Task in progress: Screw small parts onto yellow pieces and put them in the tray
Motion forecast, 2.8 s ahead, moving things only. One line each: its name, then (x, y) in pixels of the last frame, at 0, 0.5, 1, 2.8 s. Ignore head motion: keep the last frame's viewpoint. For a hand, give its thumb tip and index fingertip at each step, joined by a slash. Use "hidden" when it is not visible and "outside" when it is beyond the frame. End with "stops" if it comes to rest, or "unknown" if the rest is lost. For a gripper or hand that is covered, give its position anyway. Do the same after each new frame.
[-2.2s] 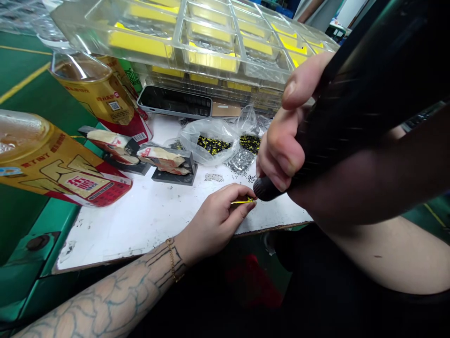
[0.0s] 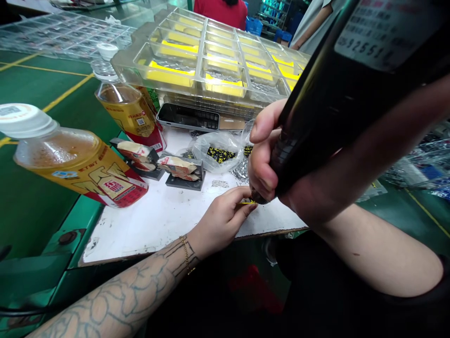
black electric screwdriver: (345, 89) (344, 91) (341, 68) (267, 98)
left hand: (255, 205)/(260, 197) (255, 205)/(258, 200) (254, 207)/(257, 197) (244, 202)/(247, 200)

